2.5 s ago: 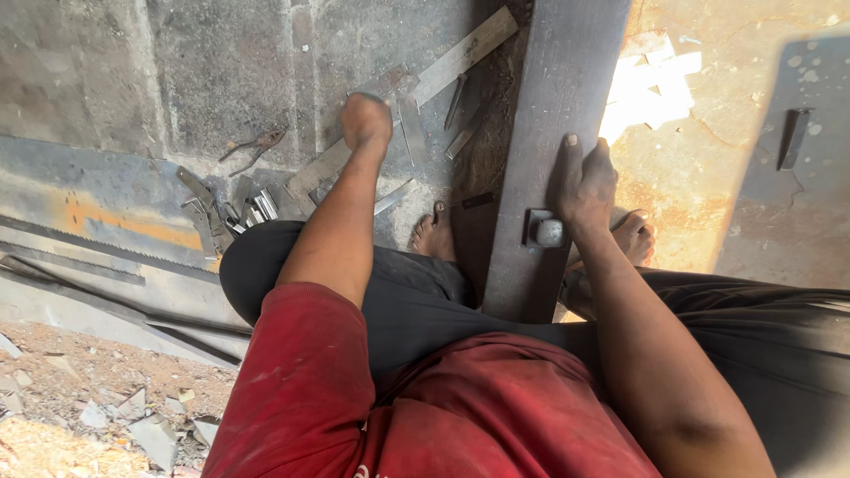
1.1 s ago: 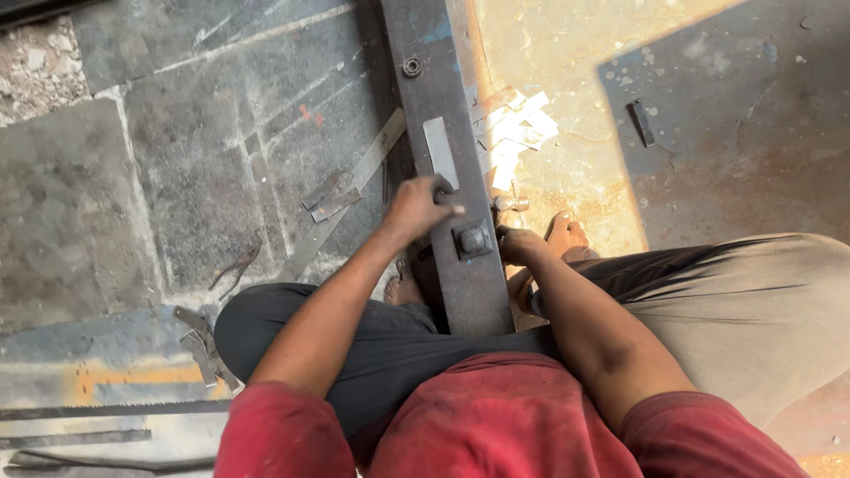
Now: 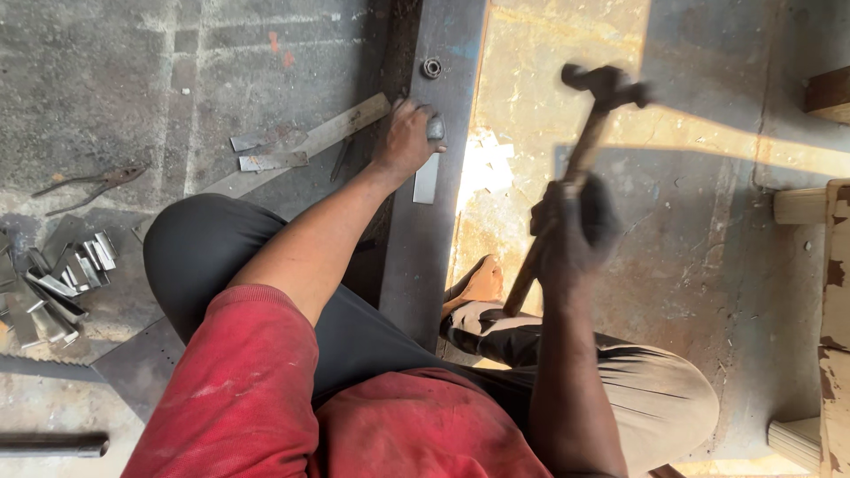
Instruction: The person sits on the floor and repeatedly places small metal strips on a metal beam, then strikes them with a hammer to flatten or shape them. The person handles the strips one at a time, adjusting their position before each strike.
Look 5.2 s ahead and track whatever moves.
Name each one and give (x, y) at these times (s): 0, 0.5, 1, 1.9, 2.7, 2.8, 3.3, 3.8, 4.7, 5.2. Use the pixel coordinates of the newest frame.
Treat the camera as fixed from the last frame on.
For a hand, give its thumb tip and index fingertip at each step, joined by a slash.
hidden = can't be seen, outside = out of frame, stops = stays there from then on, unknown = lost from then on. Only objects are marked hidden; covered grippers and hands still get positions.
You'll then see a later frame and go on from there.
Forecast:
ball-peen hammer with wooden handle: (574, 173) (504, 180) (484, 183) (625, 179) (494, 229) (490, 236) (455, 268) hidden hidden hidden
square steel flatter block with rounded knob: (433, 130) (435, 131) (435, 143) (428, 163) (424, 221) (424, 240) (424, 274) stops
small flat metal strip: (428, 170) (428, 170) (428, 170) (428, 170) (428, 170) (428, 170) (428, 170) (479, 155) (457, 148) hidden
left hand: (444, 149)/(434, 112) (444, 159)/(428, 114) (445, 170)/(428, 133) (435, 190)/(418, 149) (420, 244)/(423, 206) (423, 245)/(421, 220) (423, 145)/(389, 105) (449, 172)/(390, 120) (435, 135)/(395, 114) (300, 123)/(294, 125)
right hand: (560, 191)/(556, 181) (500, 184)/(485, 203) (495, 188)/(491, 207) (560, 198)/(562, 224) (471, 238)/(474, 250) (468, 243)/(471, 256) (463, 212)/(477, 216) (447, 200)/(450, 206) (471, 193)/(458, 201) (469, 191)/(457, 212)

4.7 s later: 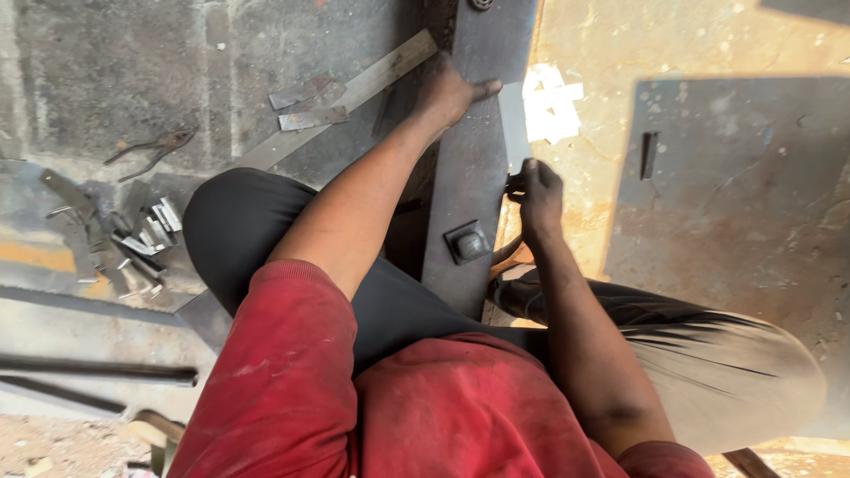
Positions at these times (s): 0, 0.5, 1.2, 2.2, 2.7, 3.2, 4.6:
small flat metal strip: (312, 118) (318, 103) (324, 87) (506, 231) (493, 237) (476, 169) (510, 160)
left hand: (493, 87)/(447, 61) (343, 77)/(337, 78) (316, 117)/(309, 117) (455, 216)/(447, 187) (468, 227)/(468, 187) (466, 252)/(454, 216) (519, 111)/(441, 46)
right hand: (533, 158)/(516, 166) (531, 152)/(516, 174) (531, 137)/(512, 175) (521, 151)/(501, 168) (536, 151)/(513, 186) (486, 180)/(486, 158) (500, 184)/(508, 178)

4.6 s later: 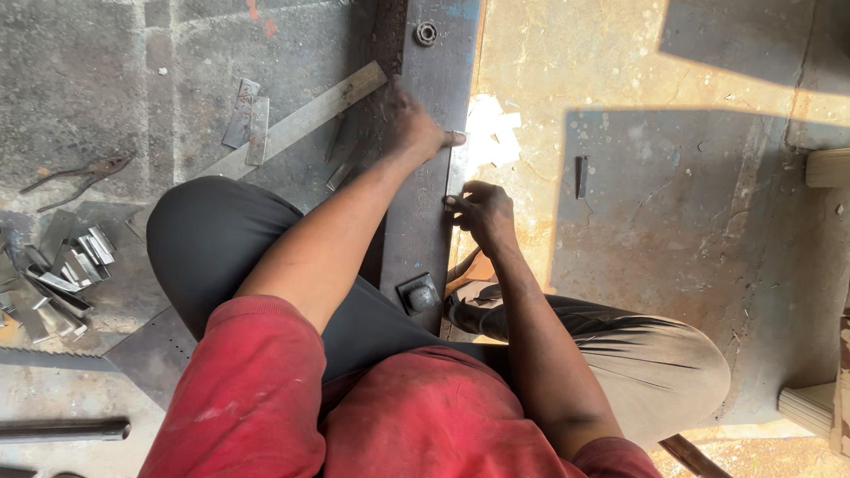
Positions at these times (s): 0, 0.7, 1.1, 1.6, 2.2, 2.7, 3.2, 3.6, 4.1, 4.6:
ball-peen hammer with wooden handle: hidden hidden hidden hidden (458, 227) (514, 217) (576, 205) (695, 190) (547, 202) (536, 218)
square steel flatter block with rounded knob: (418, 295) (418, 295) (418, 295) (418, 295) (445, 248) (459, 147) (460, 143) (458, 155) (448, 168) (448, 185)
left hand: (462, 130)/(386, 71) (452, 134)/(382, 68) (447, 139)/(380, 78) (433, 193)/(408, 151) (449, 272)/(452, 238) (460, 168)/(460, 124) (465, 175)/(452, 127) (462, 184)/(453, 141) (455, 202)/(441, 153) (452, 215)/(436, 167)
right hand: (449, 196)/(457, 192) (457, 191)/(459, 219) (451, 193)/(454, 219) (471, 198)/(476, 220) (448, 238)/(450, 234) (506, 214)/(515, 207) (561, 233)/(546, 223) (664, 241)/(615, 233) (525, 213)/(531, 236) (538, 215)/(540, 217)

